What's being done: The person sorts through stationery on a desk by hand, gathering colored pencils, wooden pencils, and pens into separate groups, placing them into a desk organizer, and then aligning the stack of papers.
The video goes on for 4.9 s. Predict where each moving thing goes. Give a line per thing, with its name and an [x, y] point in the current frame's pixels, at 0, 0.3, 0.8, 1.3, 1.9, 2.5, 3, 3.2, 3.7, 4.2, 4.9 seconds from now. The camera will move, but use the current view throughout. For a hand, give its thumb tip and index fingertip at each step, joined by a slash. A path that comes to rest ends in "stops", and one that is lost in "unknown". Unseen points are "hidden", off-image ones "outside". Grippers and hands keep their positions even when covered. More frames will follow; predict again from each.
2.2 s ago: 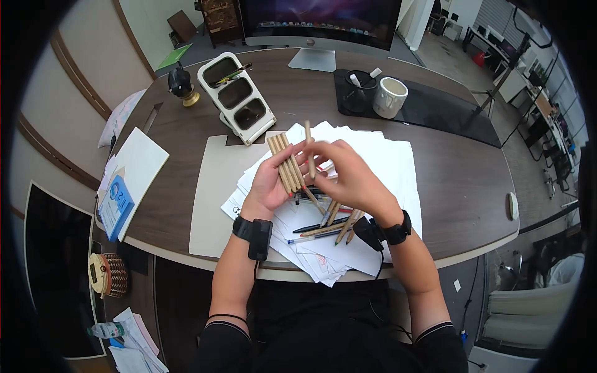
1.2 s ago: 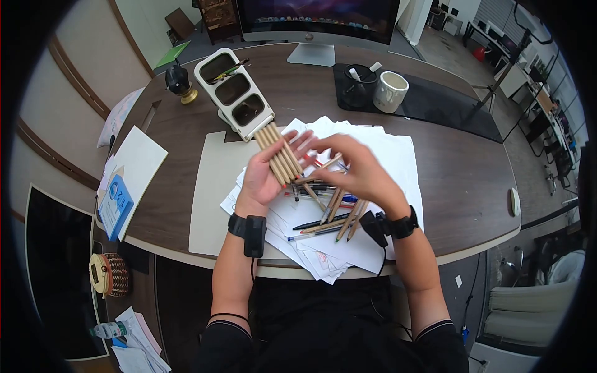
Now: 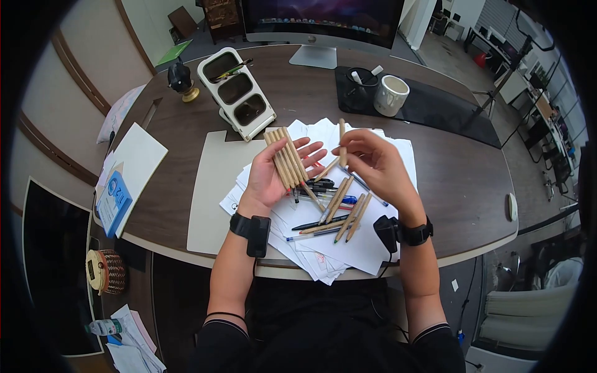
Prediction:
bundle of wooden colored pencils: [286, 159] [293, 164] [293, 162] [293, 162] [287, 157] [285, 156] [287, 158] [286, 160] [282, 155] [275, 151] [286, 154]
wooden colored pencil: [342, 144] [303, 154] hidden hidden hidden hidden hidden hidden hidden hidden hidden
wooden colored pencil: [329, 168] [329, 168] [329, 168] [329, 168] [337, 152] [342, 139] [299, 153] [296, 155] hidden hidden hidden
wooden colored pencil: [313, 197] [313, 197] [313, 197] [313, 197] [313, 197] [313, 197] [313, 197] [313, 197] [313, 197] [308, 188] [314, 131]
left hand: [282, 138]/[309, 140] [288, 139]/[315, 145] [293, 141]/[315, 144] [291, 141]/[319, 145] [286, 140]/[309, 138] [282, 139]/[304, 136] [283, 138]/[301, 135] [282, 141]/[309, 139] [283, 140]/[301, 129] [273, 138]/[289, 120] [281, 140]/[302, 129]
right hand: [349, 154]/[343, 145] [318, 170]/[305, 163] [307, 174]/[295, 169] [304, 199]/[293, 172] [321, 161]/[316, 143] [345, 141]/[340, 142] [296, 156]/[293, 132] [294, 157]/[292, 135] [324, 148]/[324, 145] [313, 193]/[318, 191] [321, 147]/[313, 130]

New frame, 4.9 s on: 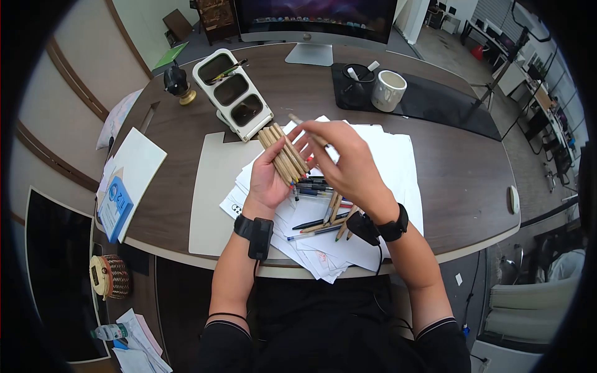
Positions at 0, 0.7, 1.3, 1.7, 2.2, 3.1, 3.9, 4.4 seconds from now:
bundle of wooden colored pencils: [284, 154] [284, 154] [285, 157] [280, 153] [285, 156] [294, 160] [286, 156] [296, 161]
wooden colored pencil: [309, 131] [293, 153] hidden hidden hidden hidden hidden hidden
wooden colored pencil: [331, 204] [331, 204] [331, 204] [331, 204] [333, 204] [305, 154] [296, 155] hidden
wooden colored pencil: [337, 204] [337, 204] [337, 204] [337, 204] [337, 204] [337, 204] [338, 199] [310, 148]
right hand: [318, 145]/[310, 129] [306, 167]/[288, 144] [301, 191]/[289, 156] [342, 162]/[341, 157] [336, 192]/[337, 192] [305, 145]/[305, 123] [339, 184]/[336, 184] [311, 150]/[305, 133]

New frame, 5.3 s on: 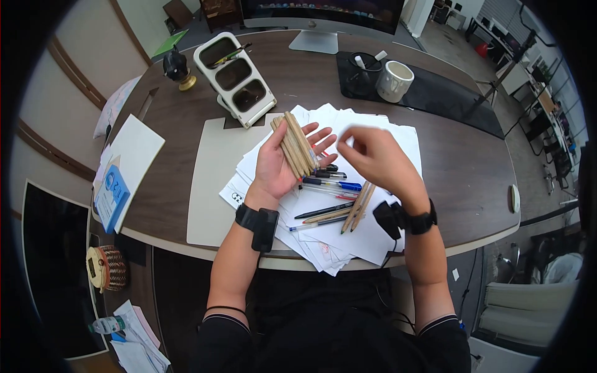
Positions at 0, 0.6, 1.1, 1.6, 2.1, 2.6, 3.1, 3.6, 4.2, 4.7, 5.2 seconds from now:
wooden colored pencil: [354, 208] [355, 212] [351, 191] [312, 148] [313, 145] hidden hidden hidden hidden hidden hidden
wooden colored pencil: [363, 207] [363, 207] [363, 207] [363, 207] [363, 207] [359, 203] [323, 136] [310, 136] hidden hidden hidden
wooden colored pencil: [326, 215] [326, 215] [326, 215] [326, 215] [326, 215] [326, 215] [326, 215] [326, 215] [326, 215] [324, 214] [352, 177]
left hand: [281, 120]/[317, 125] [283, 121]/[317, 126] [283, 121]/[318, 127] [285, 124]/[312, 121] [285, 124]/[317, 123] [277, 120]/[315, 126] [279, 120]/[323, 129] [280, 119]/[325, 131] [288, 129]/[312, 124] stops
right hand: [344, 149]/[343, 147] [348, 194]/[358, 197] [346, 184]/[351, 182] [304, 144]/[299, 118] [303, 138]/[304, 115] [351, 205]/[356, 209] [321, 165]/[322, 160] [300, 155]/[302, 148] [343, 194]/[344, 189] [334, 217]/[333, 210] [349, 183]/[350, 174]

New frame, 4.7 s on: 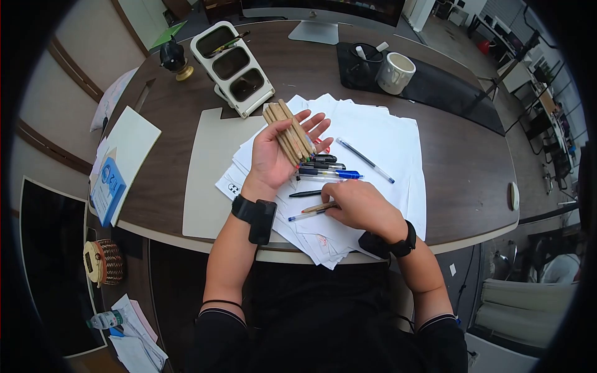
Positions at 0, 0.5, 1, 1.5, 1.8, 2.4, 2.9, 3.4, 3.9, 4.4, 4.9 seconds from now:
bundle of wooden colored pencils: [289, 133] [290, 133] [295, 135] [290, 130] [295, 133] [290, 133] [288, 130] [323, 130] [332, 143] [261, 77] [247, 71]
wooden colored pencil: [323, 206] [352, 168] [319, 113] [298, 122] hidden hidden hidden hidden hidden hidden hidden
left hand: [288, 121]/[308, 112] [288, 120]/[310, 113] [281, 112]/[309, 112] [284, 114]/[314, 115] [291, 120]/[309, 114] [288, 115]/[303, 113] [294, 115]/[294, 111] [333, 116]/[327, 107] [349, 136]/[348, 132] [266, 64]/[271, 60] [246, 55]/[252, 53]
right hand: [332, 209]/[331, 202] [349, 174]/[350, 165] [328, 139]/[320, 118] [301, 154]/[296, 127] [309, 152]/[312, 127] [314, 152]/[323, 111] [334, 115]/[322, 115] [367, 116]/[339, 114] [371, 125]/[343, 120] [413, 123]/[400, 122] [405, 127]/[397, 129]

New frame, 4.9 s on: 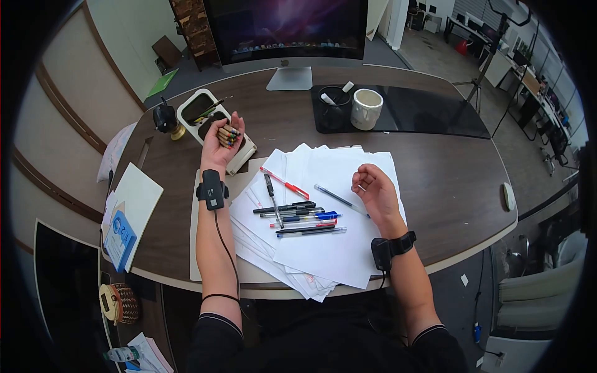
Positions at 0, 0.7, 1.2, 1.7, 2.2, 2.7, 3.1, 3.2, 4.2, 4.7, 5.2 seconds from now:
bundle of wooden colored pencils: [228, 135] [220, 133] [214, 133] stops
clear gel pen with black cap: [273, 200] [273, 200] [273, 200] [273, 200] [273, 200] [273, 200] [273, 200] [274, 202] [263, 171] [255, 169] [280, 186]
red gel pen: [285, 184] [285, 184] [285, 184] [285, 184] [285, 184] [285, 184] [285, 184] [285, 184] [286, 187] [289, 156] [320, 192]
left hand: [225, 120]/[230, 117] [213, 126]/[232, 116] [234, 132]/[243, 117] [215, 137]/[225, 122] [226, 140]/[235, 123] [240, 162]/[248, 147] [272, 187]/[269, 188] [273, 191]/[265, 195] [267, 177]/[281, 175] [259, 172]/[271, 168] [280, 181]/[296, 182]
right hand: [371, 166]/[362, 170] [368, 171]/[359, 175] [367, 171]/[360, 175] [366, 173]/[359, 177] [365, 174]/[358, 177] [363, 175]/[356, 178] [355, 178]/[348, 182] [354, 179]/[348, 182] [305, 194]/[310, 190] [310, 165]/[315, 163] [331, 155]/[323, 155]

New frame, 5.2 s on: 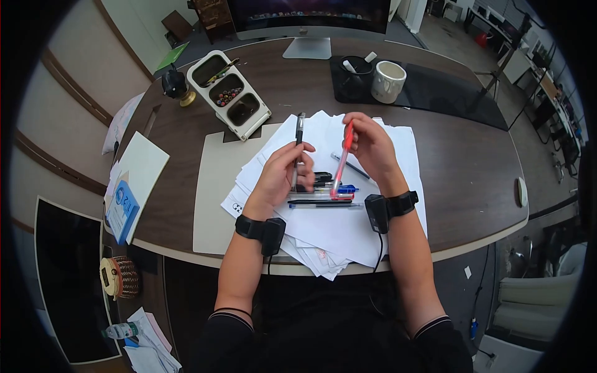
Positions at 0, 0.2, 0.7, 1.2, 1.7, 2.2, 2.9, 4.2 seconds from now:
clear gel pen with black cap: [298, 149] [309, 157] [311, 156] [275, 145] [276, 146] [304, 157] [251, 153] [285, 157]
red gel pen: [343, 157] [328, 173] [319, 155] [281, 146] [281, 146] [311, 158] [252, 153] [285, 156]
clear pen with dark blue ink: [355, 170] [355, 170] [354, 169] [353, 168] [336, 151] [318, 158] [255, 149] [289, 155]
black pen: [308, 176] [308, 176] [308, 176] [308, 176] [308, 176] [308, 176] [308, 176] [330, 166]
left hand: [298, 145]/[314, 148] [311, 153]/[327, 158] [315, 159]/[330, 163] [287, 141]/[308, 135] [300, 147]/[315, 139] [325, 162]/[335, 163] [271, 132]/[270, 165] [305, 144]/[321, 142]
right hand: [355, 121]/[346, 120] [339, 131]/[334, 125] [336, 133]/[332, 123] [353, 167]/[357, 165] [338, 143]/[336, 135] [322, 158]/[320, 147] [332, 148]/[327, 145] [339, 140]/[335, 127]

